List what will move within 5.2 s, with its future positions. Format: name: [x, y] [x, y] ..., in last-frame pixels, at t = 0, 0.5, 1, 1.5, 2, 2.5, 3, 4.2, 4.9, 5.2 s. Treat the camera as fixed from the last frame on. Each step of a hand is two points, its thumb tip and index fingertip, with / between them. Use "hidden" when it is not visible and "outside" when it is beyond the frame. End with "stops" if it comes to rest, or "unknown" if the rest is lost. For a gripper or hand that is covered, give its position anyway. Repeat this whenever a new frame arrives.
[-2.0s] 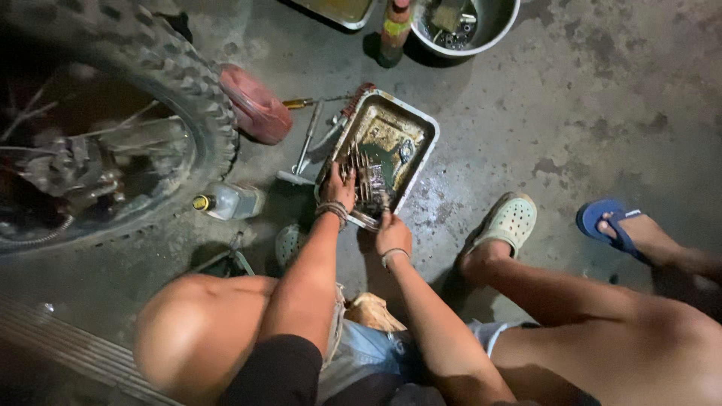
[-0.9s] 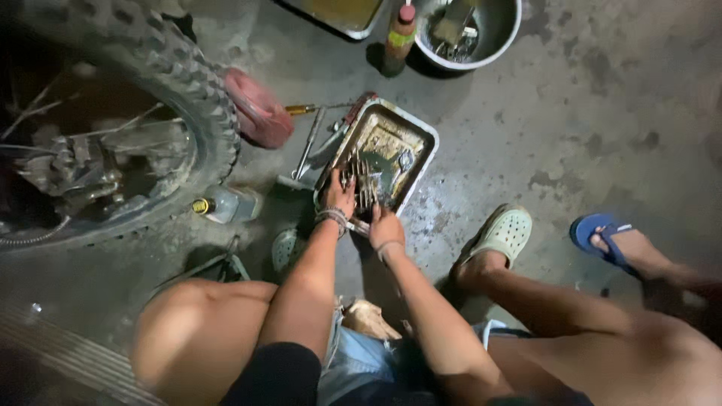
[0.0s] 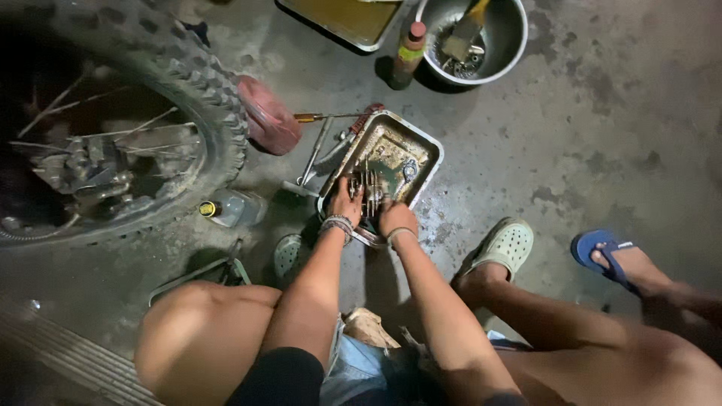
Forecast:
small scrubbing brush: [387, 203] [386, 215] [392, 201] [392, 178] [387, 200] [388, 204] [385, 202] [387, 196] [387, 209] [386, 205]
right hand: [383, 199]/[389, 213] [386, 223]/[386, 234] [390, 198]/[393, 215] [398, 190]/[398, 191] [397, 231]/[386, 200] [401, 233]/[387, 205] [398, 230]/[386, 205] [393, 225]/[386, 194] [395, 240]/[389, 213] [390, 237]/[385, 209]

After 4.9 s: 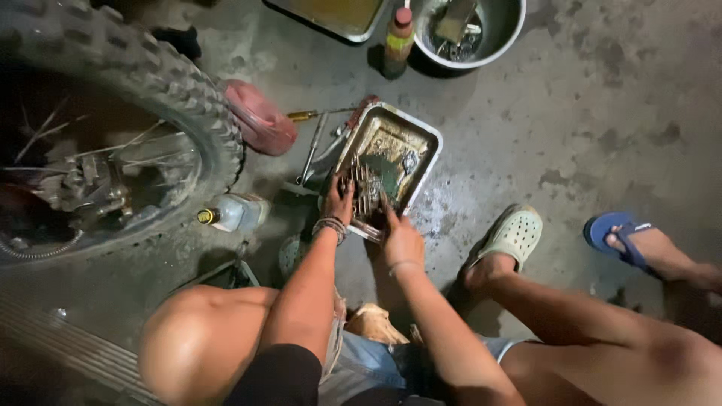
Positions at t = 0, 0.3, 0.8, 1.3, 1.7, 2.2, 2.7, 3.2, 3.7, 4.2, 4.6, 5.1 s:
small scrubbing brush: [385, 204] [383, 201] [381, 194] [385, 206] [395, 208] [391, 189] [392, 190] [397, 192] [390, 188] [388, 189] [395, 192] [392, 196]
left hand: [349, 181]/[343, 174] [351, 180]/[343, 172] [348, 184]/[341, 176] [351, 183]/[340, 176] [351, 189]/[342, 175] [349, 182]/[341, 172] [351, 182]/[343, 172] [353, 182]/[345, 173] [354, 180]/[345, 174] [372, 176]/[354, 170] [367, 168]/[354, 169] [370, 177]/[356, 171]
right hand: [393, 236]/[387, 208] [389, 232]/[383, 204] [385, 224]/[380, 195] [391, 236]/[385, 208] [393, 227]/[391, 202] [395, 204]/[398, 196] [388, 194]/[405, 204] [389, 185]/[403, 194] [384, 193]/[393, 202] [387, 193]/[389, 198] [388, 199]/[395, 205] [391, 203]/[397, 207]

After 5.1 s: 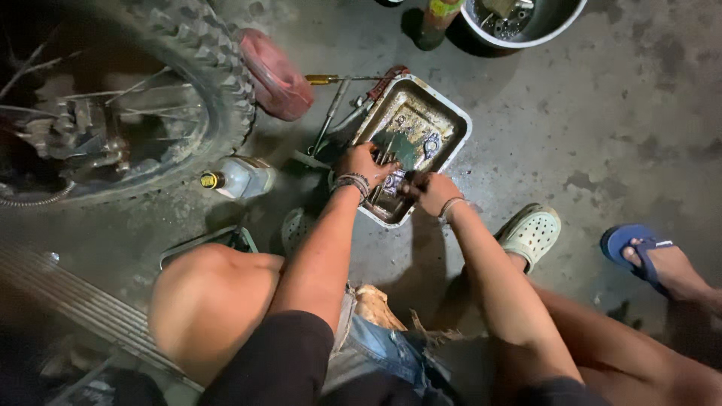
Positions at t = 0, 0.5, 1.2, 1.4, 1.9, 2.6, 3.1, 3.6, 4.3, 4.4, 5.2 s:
small scrubbing brush: [411, 182] [412, 179] [409, 165] [433, 162] [420, 166] [408, 161] [401, 175] [406, 177] [406, 181] [409, 166] [411, 170]
right hand: [409, 189]/[415, 194] [407, 186]/[412, 194] [407, 171]/[410, 179] [424, 165]/[429, 170] [421, 171]/[422, 170] [403, 162]/[405, 173] [395, 177]/[400, 186] [399, 180]/[403, 185] [397, 186]/[405, 196] [402, 173]/[409, 184] [402, 171]/[408, 181]

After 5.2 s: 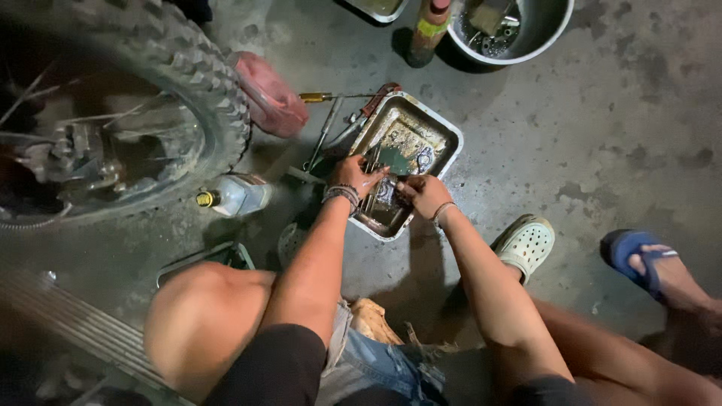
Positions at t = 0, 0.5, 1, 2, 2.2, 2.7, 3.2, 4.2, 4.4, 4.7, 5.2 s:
small scrubbing brush: [405, 185] [405, 188] [404, 194] [398, 201] [400, 197] [401, 187] [402, 182] [405, 194] stops
right hand: [397, 186]/[402, 196] [398, 190]/[407, 199] [395, 197]/[402, 203] [386, 205]/[393, 215] [391, 200]/[398, 210] [395, 189]/[403, 199] [395, 183]/[404, 197] [394, 201]/[404, 208] [392, 203]/[401, 214] [394, 202]/[403, 207] [397, 207]/[405, 213]

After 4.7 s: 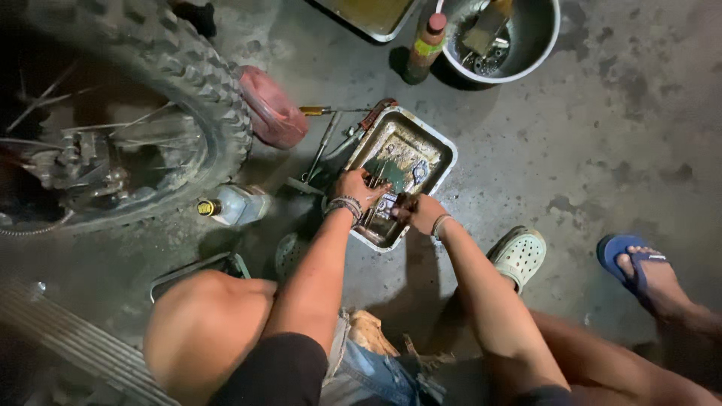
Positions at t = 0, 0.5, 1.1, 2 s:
small scrubbing brush: [403, 205] [404, 207] [406, 190] [397, 204]
right hand: [393, 213]/[401, 218] [395, 218]/[403, 224] [400, 191]/[404, 198] [393, 210]/[400, 210]

